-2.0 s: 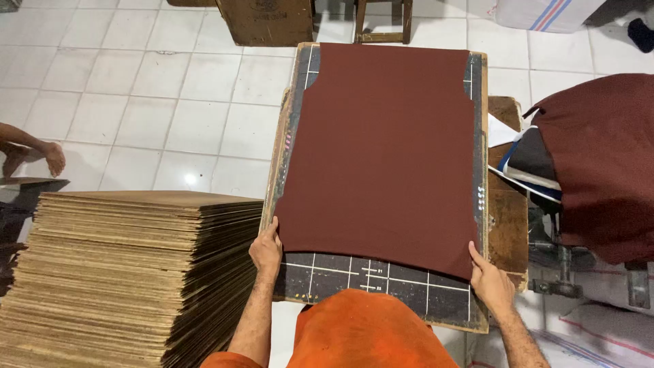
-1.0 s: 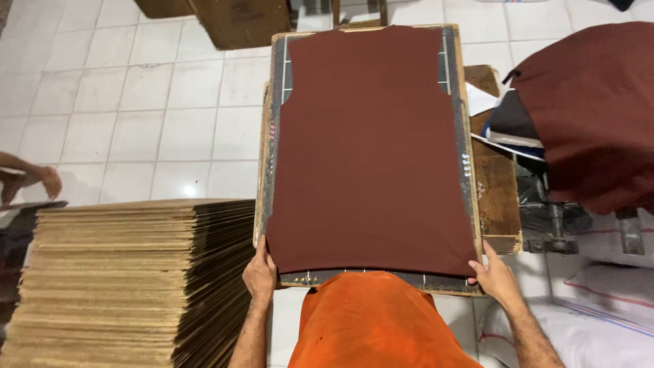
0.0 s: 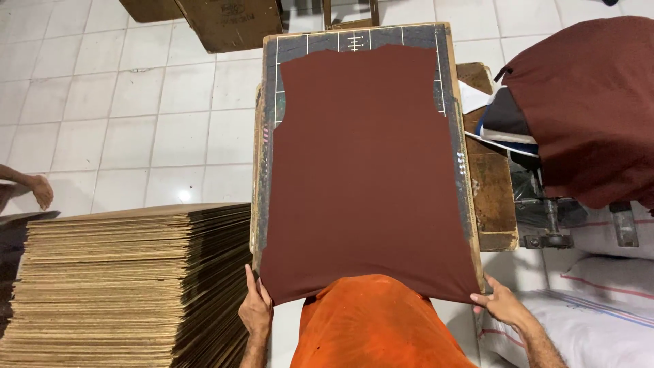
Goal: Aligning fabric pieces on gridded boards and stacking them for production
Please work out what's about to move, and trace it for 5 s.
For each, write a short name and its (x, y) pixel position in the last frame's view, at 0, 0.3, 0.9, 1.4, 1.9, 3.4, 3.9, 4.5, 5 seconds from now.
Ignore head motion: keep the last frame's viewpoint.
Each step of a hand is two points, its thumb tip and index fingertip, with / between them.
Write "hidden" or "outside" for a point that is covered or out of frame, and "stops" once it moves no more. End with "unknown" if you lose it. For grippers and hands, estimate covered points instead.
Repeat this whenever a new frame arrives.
left hand: (261, 281)/(246, 267) (260, 286)/(244, 273) (260, 297)/(245, 284) (262, 299)/(246, 285) (261, 295)/(242, 284) (226, 225)/(224, 228) (278, 86)/(266, 89) (313, 90)/(295, 71) (386, 272)/(395, 246)
right hand: (471, 296)/(479, 272) (470, 302)/(484, 284) (465, 309)/(471, 305) (466, 309)/(466, 303) (459, 302)/(477, 321) (495, 286)/(492, 286) unknown

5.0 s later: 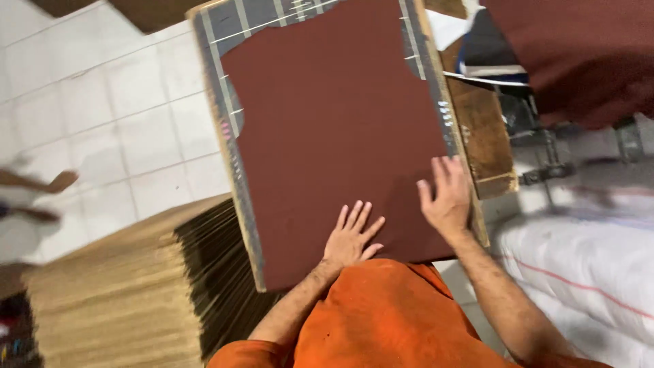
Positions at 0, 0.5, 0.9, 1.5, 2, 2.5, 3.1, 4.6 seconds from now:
black gridded board: hidden hidden hidden (114, 237) (113, 225) (72, 182) outside (310, 139)
left hand: (381, 246)/(384, 218) (352, 265)/(341, 241) (225, 227)/(229, 241) (153, 233)/(151, 231) (149, 217)/(145, 215) (8, 157)/(5, 161) outside (242, 260)/(228, 253)
right hand: (422, 182)/(435, 160) (403, 194)/(412, 169) (404, 194)/(410, 168) (382, 263)/(397, 255) (397, 292)/(413, 288) (417, 335)/(430, 329) (202, 231)/(212, 213) (447, 208)/(462, 193)

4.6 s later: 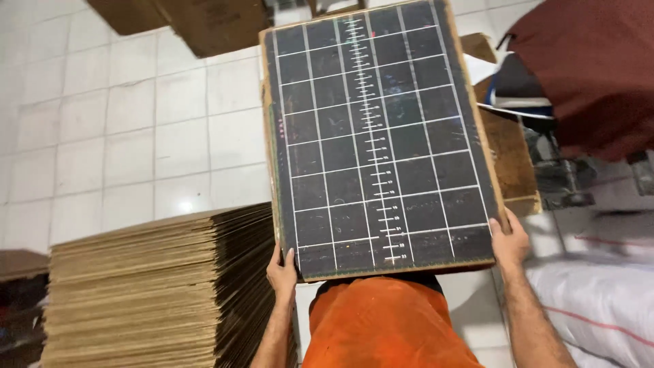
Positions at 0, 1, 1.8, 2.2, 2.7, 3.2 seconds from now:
black gridded board: (376, 141) (384, 127) (381, 141) (403, 130) (422, 127) (422, 127)
maroon fabric shirt panel: (591, 77) (591, 77) (591, 77) (591, 77) (591, 77) outside
left hand: (292, 250)/(277, 242) (286, 241)/(280, 241) (287, 227)/(280, 234) (326, 221)/(302, 214) (460, 217)/(442, 196) (593, 145)/(576, 170)
right hand: (490, 220)/(505, 207) (506, 203)/(503, 210) (504, 208)/(500, 223) (521, 203)/(501, 214) (576, 142)/(596, 158) (639, 165)/(635, 153)

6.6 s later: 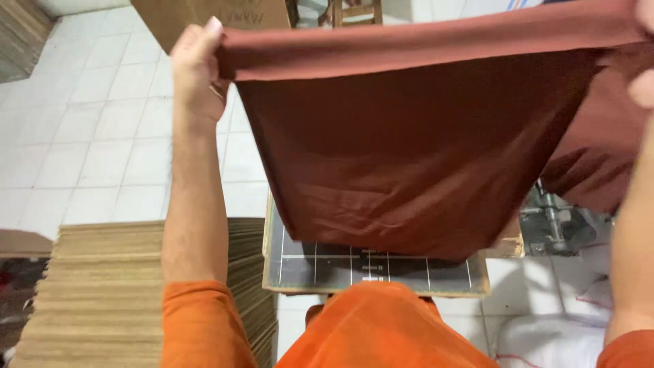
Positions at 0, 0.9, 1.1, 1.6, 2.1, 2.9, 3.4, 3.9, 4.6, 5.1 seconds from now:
maroon fabric shirt panel: (409, 138) (371, 108) (373, 114) (380, 35) (370, 117) (366, 153) (367, 161) (370, 165) (370, 175) (369, 187)
left hand: (220, 26)/(200, 52) (278, 155)/(277, 159) (280, 151)/(277, 157) (252, 51)/(251, 59) (283, 161)/(284, 149) (274, 241)/(274, 228) (272, 259)/(273, 246) (272, 267)/(274, 252) (271, 277)/(263, 258) (267, 288)/(256, 275)
right hand: outside/(600, 32) (476, 143)/(473, 140) (476, 136)/(478, 134) (489, 49)/(492, 46) (455, 156)/(448, 141) (462, 244)/(458, 225) (468, 261)/(464, 242) (473, 272)/(479, 250) (474, 286)/(487, 266) (474, 306)/(487, 284)

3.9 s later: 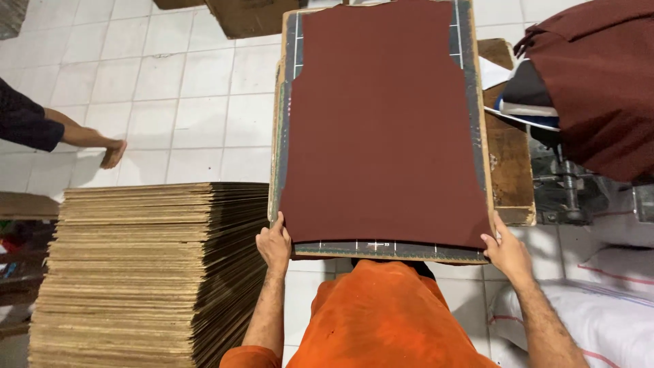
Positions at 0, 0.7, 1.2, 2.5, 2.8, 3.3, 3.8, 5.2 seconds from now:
maroon fabric shirt panel: (382, 125) (382, 136) (380, 148) (380, 158) (379, 158) (378, 154) (379, 146) (390, 138)
left hand: (280, 228)/(282, 214) (279, 238)/(271, 220) (276, 249)/(264, 236) (277, 265)/(261, 254) (277, 267)/(262, 255) (272, 261)/(257, 254) (347, 228)/(338, 209) (307, 53)/(300, 54)
right hand: (485, 236)/(493, 213) (483, 249)/(498, 230) (482, 268)/(496, 248) (479, 283)/(494, 269) (478, 284)/(488, 270) (488, 278)/(505, 268) (442, 236)/(450, 218) (452, 47)/(461, 45)

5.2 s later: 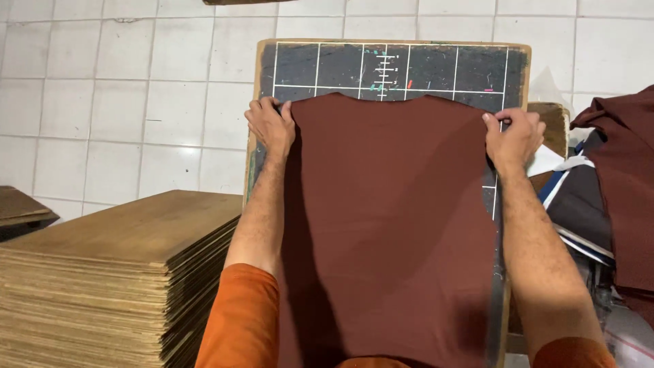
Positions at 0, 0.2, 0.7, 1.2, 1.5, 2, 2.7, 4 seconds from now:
maroon fabric shirt panel: (388, 227) (386, 226) (387, 229) (374, 234) stops
left hand: (287, 103)/(277, 105) (283, 101)/(279, 103) (290, 98)/(271, 109) (341, 200)/(317, 174) (337, 252)/(315, 225) (325, 327)/(302, 299) outside (184, 331)/(144, 327)
right hand: (487, 117)/(500, 118) (492, 113)/(500, 116) (497, 112)/(504, 115) (417, 190)/(435, 163) (421, 238)/(452, 216) (418, 357)/(450, 337) outside (340, 267)/(369, 249)

